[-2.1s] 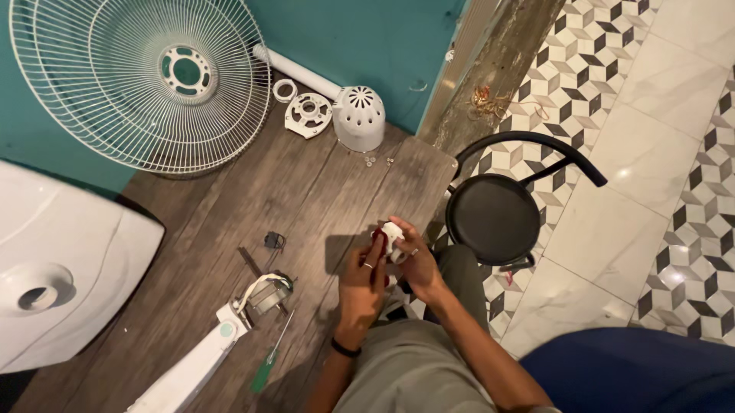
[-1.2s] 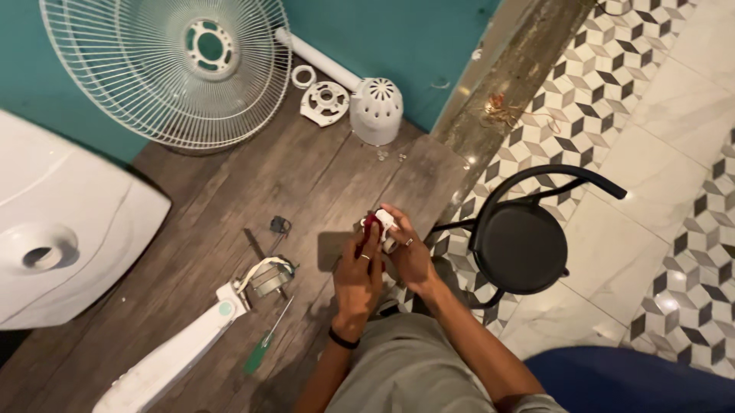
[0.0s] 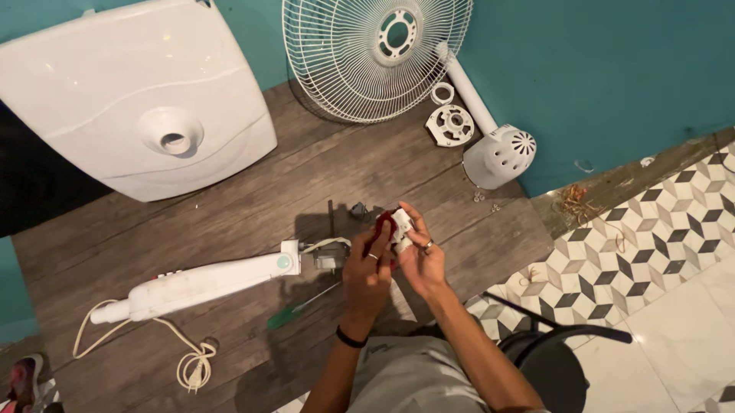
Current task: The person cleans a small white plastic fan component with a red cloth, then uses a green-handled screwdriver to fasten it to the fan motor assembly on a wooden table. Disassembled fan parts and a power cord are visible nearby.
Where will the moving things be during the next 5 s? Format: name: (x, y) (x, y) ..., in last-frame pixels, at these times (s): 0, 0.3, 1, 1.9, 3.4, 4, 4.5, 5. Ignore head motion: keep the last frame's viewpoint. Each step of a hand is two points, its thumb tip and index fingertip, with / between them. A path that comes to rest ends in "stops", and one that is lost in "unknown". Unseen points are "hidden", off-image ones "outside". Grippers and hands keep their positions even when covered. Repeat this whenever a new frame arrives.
small white plastic fan component: (401, 226) (405, 225) (374, 214) (369, 217) (372, 225) (392, 224) (417, 240) (418, 244)
red cloth: (382, 226) (388, 227) (356, 219) (347, 220) (349, 230) (377, 236) (406, 253) (406, 255)
left hand: (385, 250)/(389, 225) (392, 250)/(395, 226) (362, 243)/(364, 218) (357, 242)/(352, 216) (362, 249)/(351, 225) (392, 250)/(381, 229) (420, 265)/(407, 246) (421, 267)/(411, 249)
right hand: (411, 233)/(402, 203) (414, 231)/(404, 202) (385, 220)/(373, 193) (379, 219)/(366, 194) (383, 229)/(369, 202) (402, 229)/(388, 204) (429, 246)/(411, 219) (430, 250)/(410, 223)

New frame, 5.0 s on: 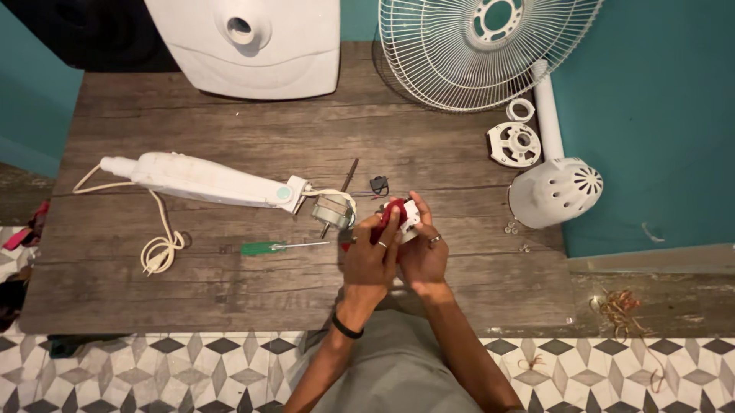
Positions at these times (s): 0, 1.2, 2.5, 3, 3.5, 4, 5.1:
small white plastic fan component: (410, 217) (407, 213) (403, 213) (402, 216) (402, 223) (400, 223) (395, 229)
red cloth: (390, 215) (397, 224) (390, 215) (388, 221) (388, 223) (371, 231) (372, 231)
left hand: (399, 236)/(398, 210) (402, 246)/(405, 222) (390, 230)/(390, 210) (386, 232)/(392, 215) (382, 230)/(384, 219) (373, 219)/(371, 213) (376, 222)/(374, 211)
right hand: (419, 226)/(413, 194) (426, 221)/(421, 197) (410, 219)/(414, 194) (403, 227)/(409, 200) (392, 231)/(403, 207) (391, 231)/(402, 208) (384, 238)/(397, 214)

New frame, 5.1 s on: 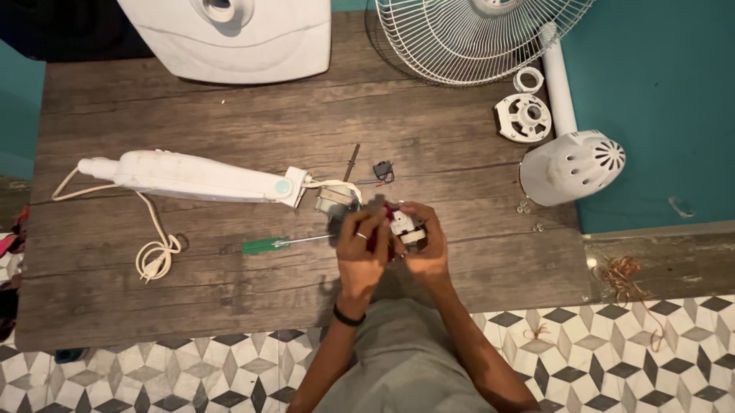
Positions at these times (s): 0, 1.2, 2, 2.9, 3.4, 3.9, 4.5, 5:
left hand: (385, 223)/(383, 212) (392, 238)/(397, 226) (393, 237)/(394, 229) (380, 227)/(376, 222) (386, 232)/(381, 225) (386, 231)/(383, 221) (388, 231)/(382, 223) (393, 234)/(389, 225)

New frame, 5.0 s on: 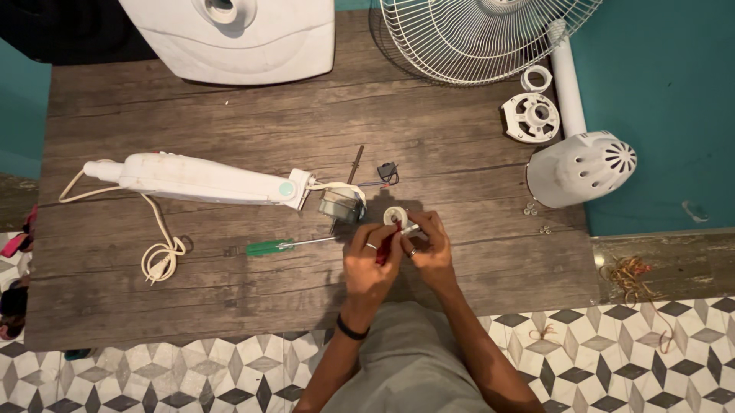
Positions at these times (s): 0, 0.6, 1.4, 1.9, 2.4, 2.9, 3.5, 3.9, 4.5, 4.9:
small white plastic fan component: (399, 221) (401, 221) (400, 229) (398, 225) (403, 225) (403, 225) (400, 224) (406, 223) (400, 236) (400, 238)
red cloth: (385, 247) (381, 246) (389, 229) (380, 243) (380, 245) (385, 251) (382, 240) (391, 234) (375, 230) (386, 235)
right hand: (401, 239)/(404, 214) (401, 251)/(398, 215) (402, 249)/(404, 215) (404, 246)/(403, 212) (404, 245)/(403, 214) (410, 237)/(402, 215) (406, 235)/(398, 214) (426, 226)/(416, 216) (413, 228)/(396, 223) (404, 233)/(394, 228)

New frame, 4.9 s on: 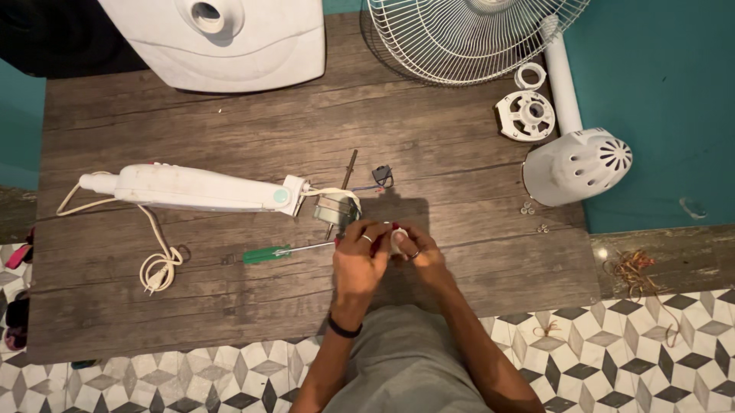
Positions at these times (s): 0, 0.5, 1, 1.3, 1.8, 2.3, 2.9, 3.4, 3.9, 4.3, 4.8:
small white plastic fan component: (396, 239) (401, 233) (404, 228) (401, 226) (397, 231) (405, 221) (401, 221) (402, 222) (400, 224) stops
red cloth: (380, 237) (375, 238) (374, 243) (373, 243) (374, 245) (377, 249) (367, 240) (374, 232) (372, 247) stops
right hand: (399, 234)/(390, 229) (424, 224)/(403, 235) (432, 218)/(400, 227) (424, 220)/(403, 222) (411, 230)/(398, 220) (422, 222)/(409, 208) (422, 220)/(400, 217) (426, 217)/(403, 204) (424, 218)/(402, 205) (414, 225)/(402, 208) (402, 235)/(400, 210)

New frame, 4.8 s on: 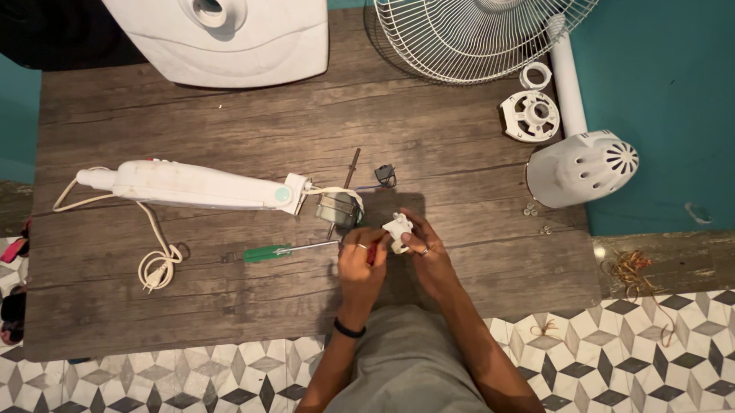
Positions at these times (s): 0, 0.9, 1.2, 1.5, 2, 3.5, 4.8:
small white plastic fan component: (399, 229) (406, 229) (408, 224) (397, 234) (411, 235) (419, 224) (422, 228)
red cloth: (372, 251) (384, 237) (400, 235) (378, 238) (405, 259) (398, 275) (397, 273)
left hand: (384, 239)/(380, 231) (389, 235)/(382, 226) (402, 247)/(400, 235) (383, 234)/(379, 227) (404, 249)/(405, 238) (401, 241)/(414, 231) (397, 238)/(412, 235)
right hand: (404, 237)/(402, 212) (433, 221)/(407, 210) (434, 219)/(408, 223) (406, 235)/(404, 221) (428, 227)/(407, 231) (428, 211)/(414, 198) (422, 224)/(421, 204)

